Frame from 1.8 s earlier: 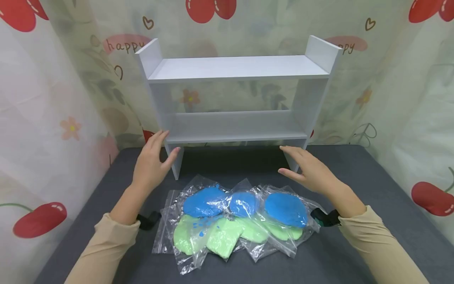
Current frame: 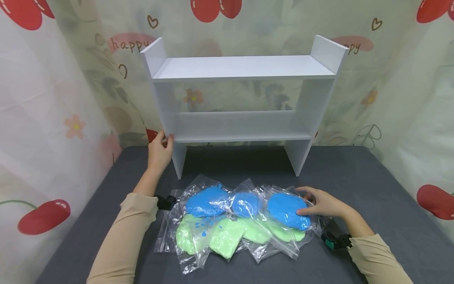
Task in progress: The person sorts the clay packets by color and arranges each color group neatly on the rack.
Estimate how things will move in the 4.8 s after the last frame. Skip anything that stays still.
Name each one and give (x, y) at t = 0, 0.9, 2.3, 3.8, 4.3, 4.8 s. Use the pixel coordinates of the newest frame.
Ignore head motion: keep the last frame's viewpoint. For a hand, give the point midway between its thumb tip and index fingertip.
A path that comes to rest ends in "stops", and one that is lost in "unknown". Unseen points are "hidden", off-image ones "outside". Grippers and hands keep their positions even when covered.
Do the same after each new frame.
large round blue clay packet: (289, 211) (287, 207) (282, 189) (268, 167) (264, 162) (258, 154)
right hand: (294, 198) (292, 195) (293, 177) (284, 159) (282, 153) (278, 146)

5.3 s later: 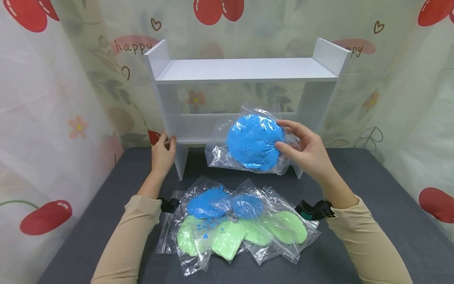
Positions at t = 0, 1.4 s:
large round blue clay packet: (255, 142) (228, 90)
right hand: (275, 135) (250, 85)

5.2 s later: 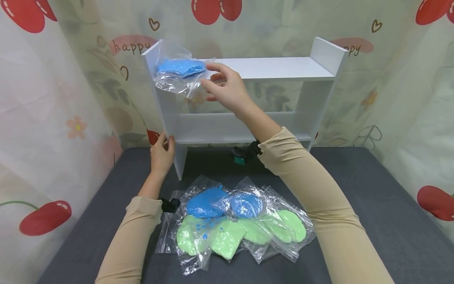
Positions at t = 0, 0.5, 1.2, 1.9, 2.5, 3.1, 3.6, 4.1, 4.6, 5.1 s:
right hand: (203, 77) (216, 111) (235, 152) (249, 181) (250, 191) (253, 198) (252, 200) (252, 202) (253, 200) (254, 196)

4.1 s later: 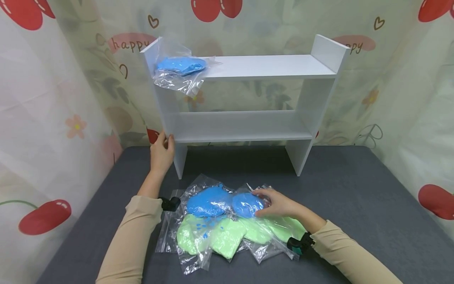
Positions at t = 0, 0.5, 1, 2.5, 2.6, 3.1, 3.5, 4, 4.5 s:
small round blue clay packet: (248, 205) (247, 204) (245, 201) (247, 184) (248, 181) (248, 174) (248, 169) (249, 159) (250, 151)
right hand: (252, 201) (253, 199) (254, 195) (258, 178) (259, 176) (260, 170) (261, 165) (264, 156) (266, 149)

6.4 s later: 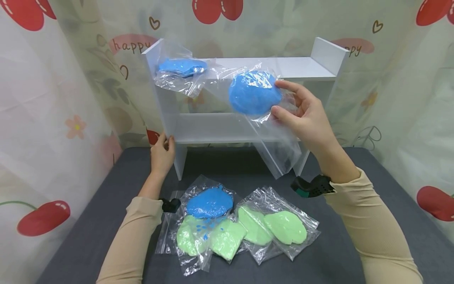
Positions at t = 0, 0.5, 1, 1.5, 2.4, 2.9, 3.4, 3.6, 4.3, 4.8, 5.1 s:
small round blue clay packet: (255, 93) (250, 77) (247, 66) (248, 58) (245, 56) (243, 59) (239, 61) (236, 62) (228, 64) stops
right hand: (272, 99) (265, 83) (262, 73) (261, 66) (257, 57) (255, 58) (251, 62) (247, 63) (235, 64) (239, 61) (245, 61)

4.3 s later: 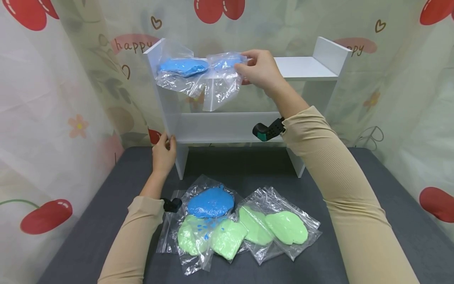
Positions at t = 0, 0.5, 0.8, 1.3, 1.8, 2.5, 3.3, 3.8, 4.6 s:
right hand: (237, 64) (241, 61) (246, 61) (252, 73) (256, 94) (245, 140) (229, 185) (225, 189) (221, 194)

